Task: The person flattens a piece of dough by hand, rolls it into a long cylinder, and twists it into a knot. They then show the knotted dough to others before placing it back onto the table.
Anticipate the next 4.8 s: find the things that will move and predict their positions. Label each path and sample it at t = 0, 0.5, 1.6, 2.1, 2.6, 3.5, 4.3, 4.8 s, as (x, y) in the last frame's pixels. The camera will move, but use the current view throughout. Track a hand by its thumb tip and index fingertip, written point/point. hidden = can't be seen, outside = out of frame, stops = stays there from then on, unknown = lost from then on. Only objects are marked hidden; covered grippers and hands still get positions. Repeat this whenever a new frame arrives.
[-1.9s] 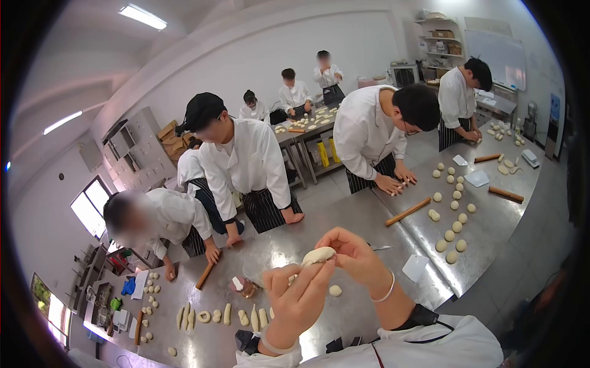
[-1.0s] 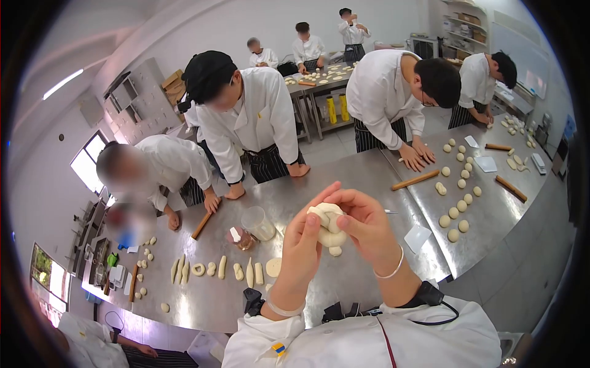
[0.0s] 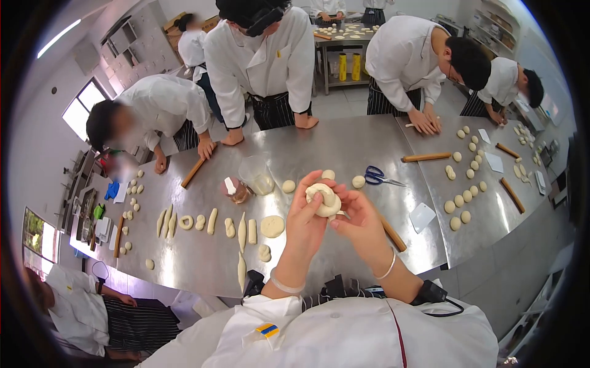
knotted piece of dough: (324, 200) (311, 210) (321, 214) (331, 214) (352, 206) (419, 176) (407, 191) (401, 193)
left hand: (319, 192)/(321, 172) (305, 205)/(305, 184) (323, 210)/(321, 188) (335, 205)/(338, 195) (349, 190)/(357, 184) (394, 172)/(402, 154) (392, 192)/(395, 171) (384, 195)/(390, 174)
right hand: (332, 222)/(337, 196) (324, 223)/(325, 210) (329, 225)/(326, 212) (333, 226)/(331, 210) (357, 216)/(350, 204) (429, 200)/(429, 182) (410, 205)/(402, 195) (405, 208)/(398, 197)

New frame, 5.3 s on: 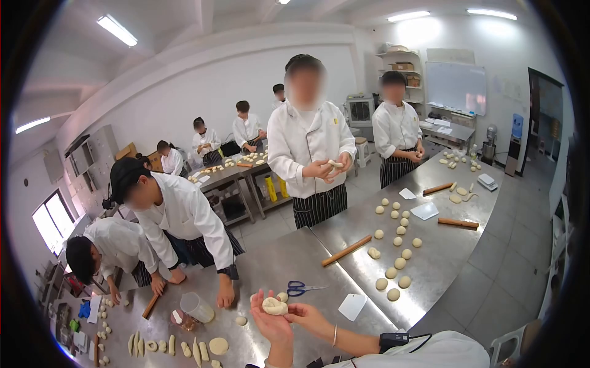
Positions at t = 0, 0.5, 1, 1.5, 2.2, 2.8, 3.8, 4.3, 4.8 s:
knotted piece of dough: (275, 306) (279, 303) (280, 304) (280, 303) (279, 310) (287, 330) (233, 363) (234, 356) (234, 353)
left hand: (249, 311)/(257, 295) (252, 307)/(261, 293) (254, 307)/(263, 292) (256, 306)/(265, 292) (261, 307)/(267, 295) (272, 322)/(278, 312) (232, 365)/(231, 365) (234, 360)/(230, 357) (231, 358)/(225, 355)
right hand: (286, 315)/(281, 308) (287, 313)/(286, 305) (288, 312)/(289, 300) (288, 314)/(290, 298) (283, 324)/(286, 304) (290, 340)/(286, 316) (236, 367)/(229, 358) (232, 353)/(233, 351) (235, 350)/(236, 349)

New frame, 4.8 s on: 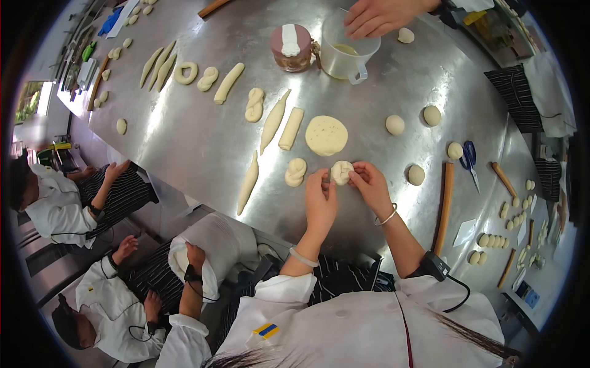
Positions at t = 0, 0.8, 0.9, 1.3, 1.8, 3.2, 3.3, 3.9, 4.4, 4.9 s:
knotted piece of dough: (342, 172) (343, 172) (342, 173) (343, 173) (343, 174) (411, 204) (452, 240) (499, 259) (493, 256) (474, 243)
left hand: (333, 182)/(328, 170) (339, 182)/(336, 168) (338, 182)/(336, 167) (333, 189)/(329, 174) (324, 192)/(328, 184) (412, 208)/(403, 200) (461, 264)/(460, 254) (461, 265)/(462, 256) (404, 234)/(404, 211) (318, 213)/(298, 191)
right hand: (351, 172)/(351, 167) (351, 169)/(350, 159) (350, 171)/(347, 162) (361, 168)/(358, 163) (372, 196)/(368, 194) (422, 230)/(413, 226) (446, 238)/(436, 229) (500, 266)/(503, 251) (497, 263)/(499, 249) (481, 248)/(478, 236)

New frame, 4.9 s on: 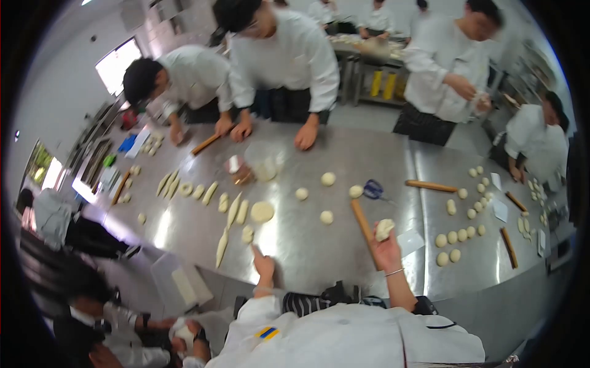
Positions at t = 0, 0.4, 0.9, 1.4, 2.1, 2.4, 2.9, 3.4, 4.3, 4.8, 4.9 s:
knotted piece of dough: (384, 229) (388, 230) hidden hidden (391, 233) (391, 232) (395, 227) (399, 227) (361, 248) hidden hidden

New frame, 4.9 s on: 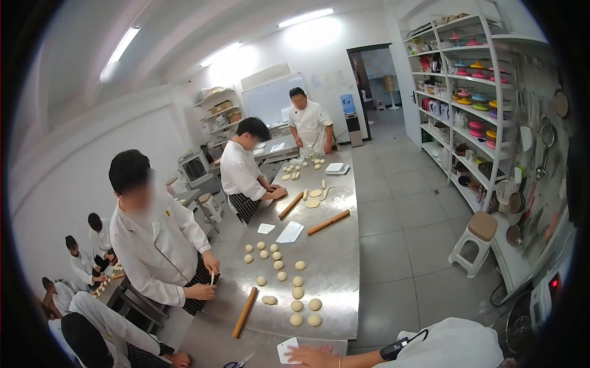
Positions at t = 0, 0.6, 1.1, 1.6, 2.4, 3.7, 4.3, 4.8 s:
knotted piece of dough: hidden hidden hidden (334, 356) outside outside outside outside
left hand: outside/(298, 361) outside/(348, 362) (324, 353)/(338, 337) (312, 352)/(327, 354) outside outside outside outside
right hand: outside/(291, 361) outside (337, 366)/(326, 354) (340, 359)/(329, 339) outside (325, 361)/outside outside outside

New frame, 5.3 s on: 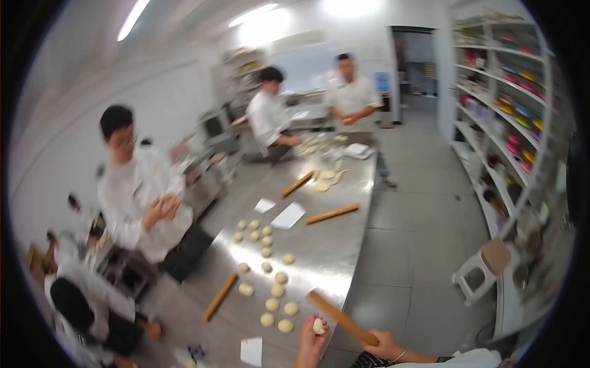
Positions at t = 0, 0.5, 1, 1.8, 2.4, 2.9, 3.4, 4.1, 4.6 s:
knotted piece of dough: (319, 326) hidden hidden hidden outside outside hidden hidden hidden
wooden rolling pin: (344, 319) (316, 322) outside outside outside outside outside stops
right hand: (361, 344)/(364, 341) (334, 350)/(335, 348) outside outside outside outside outside stops

